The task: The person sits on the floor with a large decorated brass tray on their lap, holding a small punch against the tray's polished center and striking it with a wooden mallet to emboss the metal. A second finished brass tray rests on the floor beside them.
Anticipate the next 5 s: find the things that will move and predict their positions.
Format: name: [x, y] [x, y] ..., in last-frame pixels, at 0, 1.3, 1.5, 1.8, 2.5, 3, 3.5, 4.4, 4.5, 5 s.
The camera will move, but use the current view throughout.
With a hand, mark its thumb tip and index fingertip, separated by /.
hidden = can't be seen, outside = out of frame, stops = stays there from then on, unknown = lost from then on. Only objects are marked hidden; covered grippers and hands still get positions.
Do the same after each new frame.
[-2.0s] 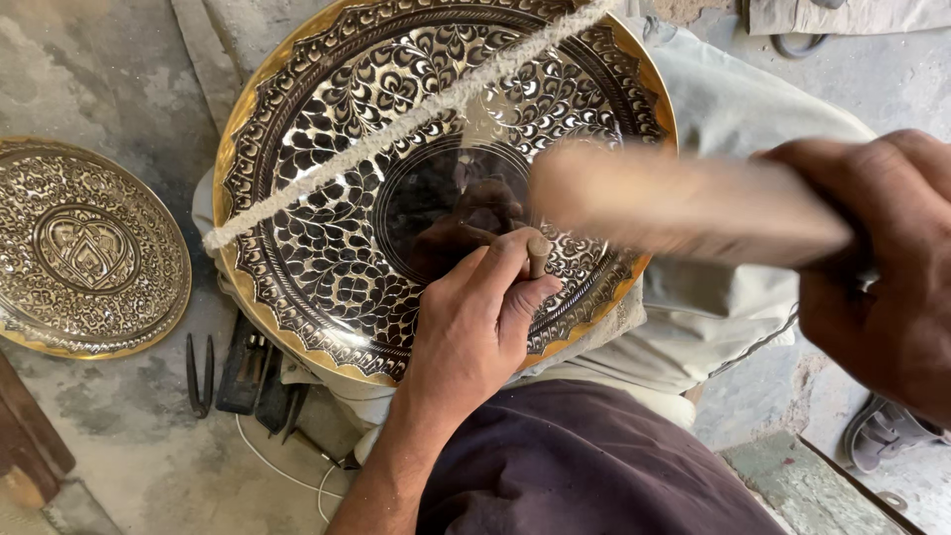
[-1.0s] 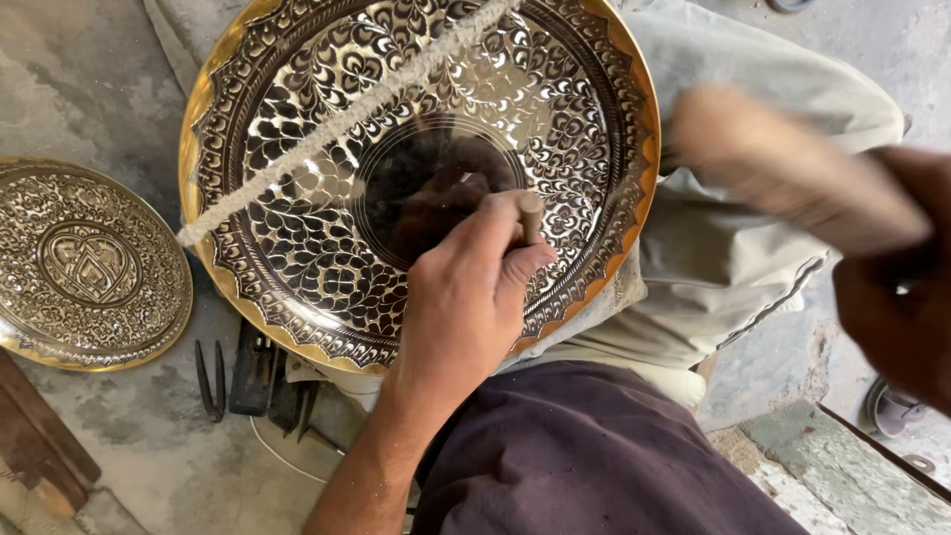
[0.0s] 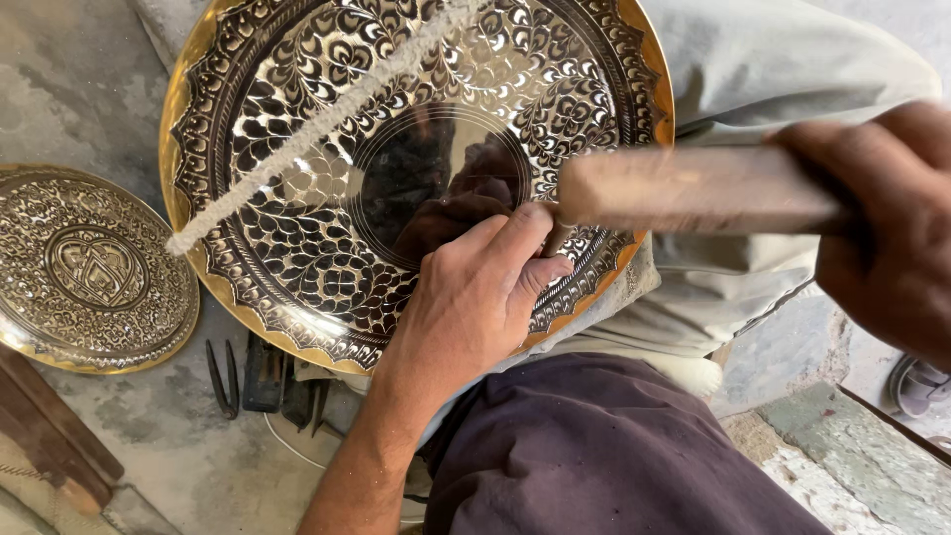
wooden mallet stick: [773, 190] [841, 159] [842, 161] [755, 224] [747, 307] [814, 256] [836, 227] [829, 240] [741, 263] [781, 271]
small engraving punch: [559, 235] [566, 235] [566, 236] [558, 240] [620, 273] [575, 249] stops
left hand: [571, 265]/[561, 217] [569, 268]/[567, 221] [567, 267]/[563, 220] [568, 267]/[556, 224] [569, 286]/[618, 259] [570, 289]/[578, 235] [565, 284]/[581, 238] stops
right hand: [842, 207]/[792, 134] [794, 224]/[811, 174] [834, 235]/[812, 159] [803, 237]/[787, 150] [764, 334]/[785, 285] [775, 292]/[816, 253] [776, 272]/[781, 214] [762, 271]/[766, 224] [770, 281]/[770, 227] [738, 306]/[747, 247]

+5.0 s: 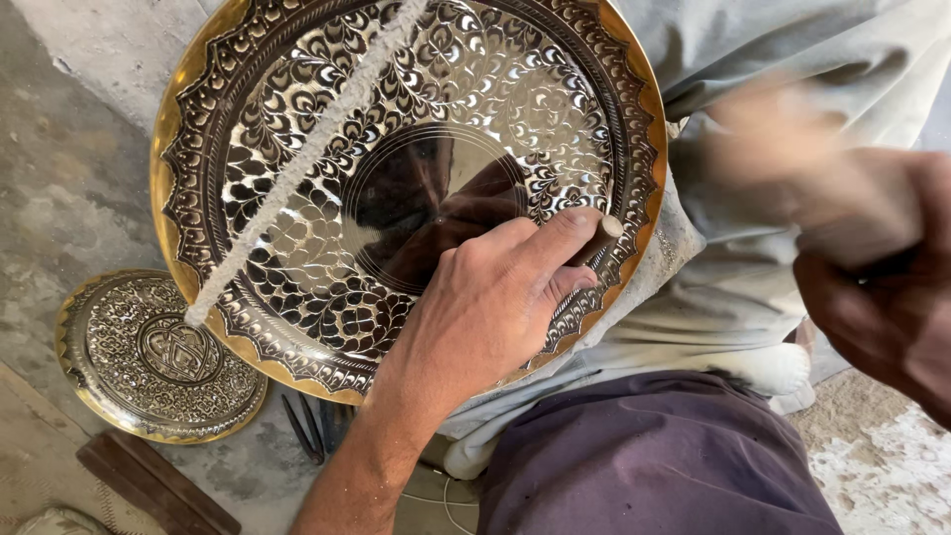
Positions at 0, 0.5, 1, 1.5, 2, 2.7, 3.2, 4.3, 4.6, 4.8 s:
wooden mallet stick: [847, 201] [865, 249] [821, 282] [836, 108] [626, 151] [564, 156] [555, 174] [625, 138] [639, 130] [636, 115]
small engraving punch: [599, 238] [620, 266] [553, 263] [442, 315] hidden hidden hidden hidden hidden hidden
left hand: [591, 278]/[596, 225] [584, 283]/[619, 241] [554, 290]/[568, 255] [465, 295]/[448, 303] [475, 286]/[448, 282] [484, 280]/[477, 289] [489, 282]/[483, 283] [490, 285]/[486, 290] [488, 289]/[488, 288] [484, 297]/[476, 292]
right hand: [806, 252]/[797, 184] [784, 296]/[800, 262] [801, 315]/[832, 261] [792, 179]/[821, 91] [654, 142]/[496, 110] [559, 168]/[445, 159] [560, 166]/[458, 145] [591, 174]/[499, 131] [589, 176]/[498, 138] [603, 167]/[519, 132]

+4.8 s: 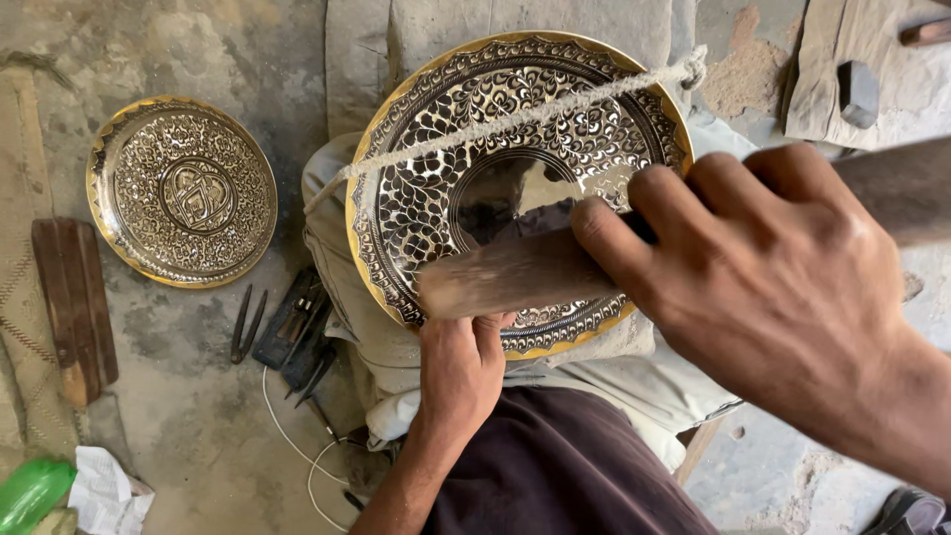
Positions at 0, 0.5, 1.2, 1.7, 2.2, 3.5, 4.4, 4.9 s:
wooden mallet stick: [684, 238] [703, 256] [766, 249] [733, 243] [728, 243] [722, 268] [713, 272] [715, 261]
small engraving punch: hidden [470, 306] [520, 271] [522, 269] [525, 278] stops
left hand: [495, 303]/[490, 297] [491, 303]/[485, 289] [546, 287]/[534, 277] stops
right hand: [646, 256]/[614, 206] [636, 250]/[601, 196] [817, 260]/[782, 186] [746, 250]/[705, 193] [743, 269]/[720, 209] [724, 283]/[721, 214] [756, 301]/[738, 227] [775, 298]/[745, 212]

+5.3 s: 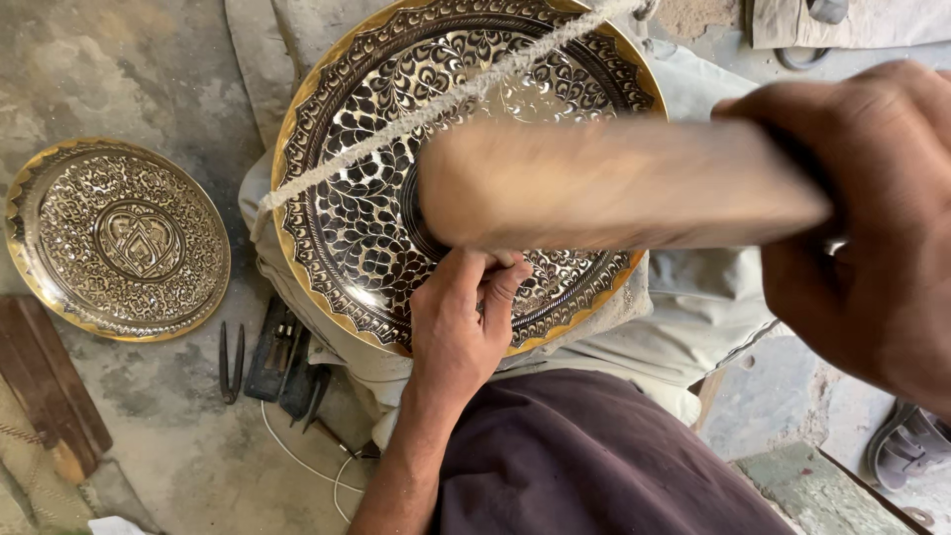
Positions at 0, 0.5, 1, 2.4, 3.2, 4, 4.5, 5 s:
wooden mallet stick: [698, 183] [698, 165] [683, 137] [706, 191] [775, 295] [640, 239] [588, 276] [754, 338]
small engraving punch: [502, 260] [496, 252] [496, 251] [499, 253] [248, 315] [329, 276] [321, 297] [506, 236]
left hand: [527, 263]/[509, 257] [523, 263]/[504, 261] [523, 264]/[505, 255] [524, 261]/[505, 242] [292, 316]/[261, 305] [360, 281]/[343, 269] [339, 305]/[318, 285] [522, 280]/[523, 228]
right hand: [769, 199]/[747, 93] [734, 205]/[699, 131] [704, 199]/[682, 105] [729, 215]/[695, 130] [729, 297]/[764, 282] [592, 230]/[622, 191] [531, 319]/[549, 269] [703, 347]/[727, 315]

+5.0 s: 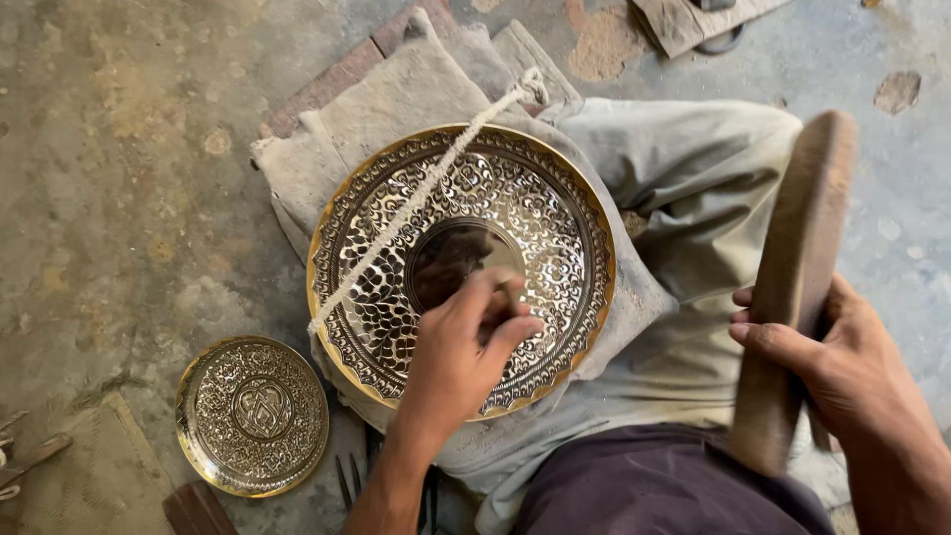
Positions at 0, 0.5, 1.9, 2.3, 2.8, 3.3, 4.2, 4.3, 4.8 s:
wooden mallet stick: [792, 294] [743, 311] [762, 330] [756, 344] [766, 339] [714, 327] [788, 285] [761, 278] [762, 283]
small engraving punch: [504, 296] [579, 293] [577, 305] [582, 307] [588, 312] [584, 309] [582, 298] stops
left hand: [532, 326]/[515, 284] [573, 327]/[571, 286] [569, 333]/[572, 298] [569, 334]/[572, 300] [570, 337]/[578, 304] [574, 338]/[582, 300] [578, 329]/[572, 291] stops
right hand: [743, 322]/[759, 284] [757, 355]/[735, 262] [729, 378]/[744, 301] [740, 398]/[758, 307] [726, 392]/[747, 303] [745, 360]/[724, 286] [769, 339]/[747, 272] stops

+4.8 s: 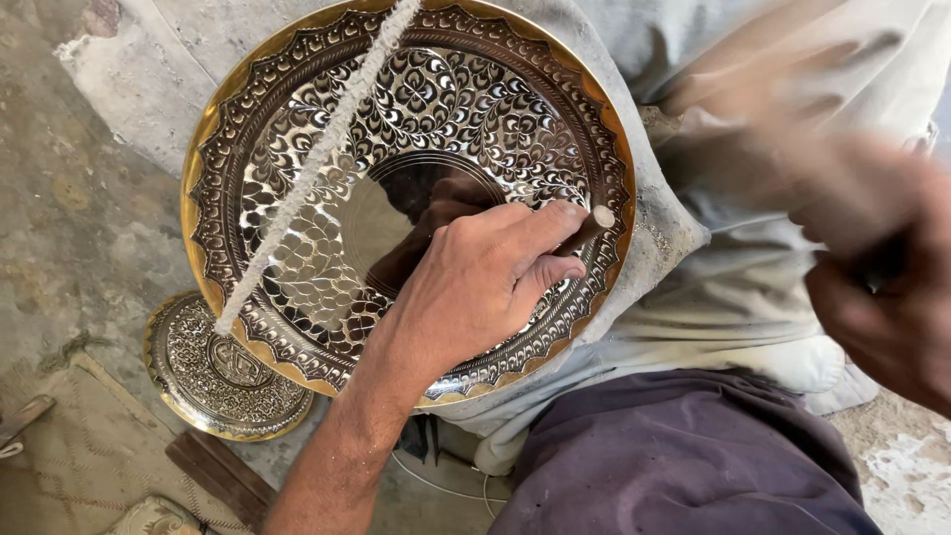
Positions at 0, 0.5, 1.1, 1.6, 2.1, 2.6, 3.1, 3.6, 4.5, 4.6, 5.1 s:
wooden mallet stick: [832, 186] [804, 201] [781, 237] [876, 197] [808, 199] [833, 154] outside outside [655, 1] [702, 18] outside
small engraving punch: [588, 229] [593, 229] [585, 238] [336, 309] [373, 340] [410, 345] [495, 189] [502, 198] [512, 192] [522, 205] [517, 191]
large decorated brass tray: [410, 202] [410, 202] [410, 202] [410, 202] [422, 168] [422, 191] stops
left hand: [585, 267]/[578, 220] [578, 265]/[578, 223] [573, 268]/[575, 228] [386, 308]/[351, 291] [394, 323]/[389, 325] [446, 335]/[423, 331] [535, 188]/[507, 173] [539, 195]/[518, 199] [539, 199]/[520, 197] [537, 199]/[516, 194] [548, 194]/[531, 200]
right hand: [829, 260]/[812, 170] [828, 268]/[804, 178] [844, 282]/[803, 207] [808, 249]/[849, 205] [760, 246]/[780, 191] [781, 193]/[812, 135] outside outside outside outside outside

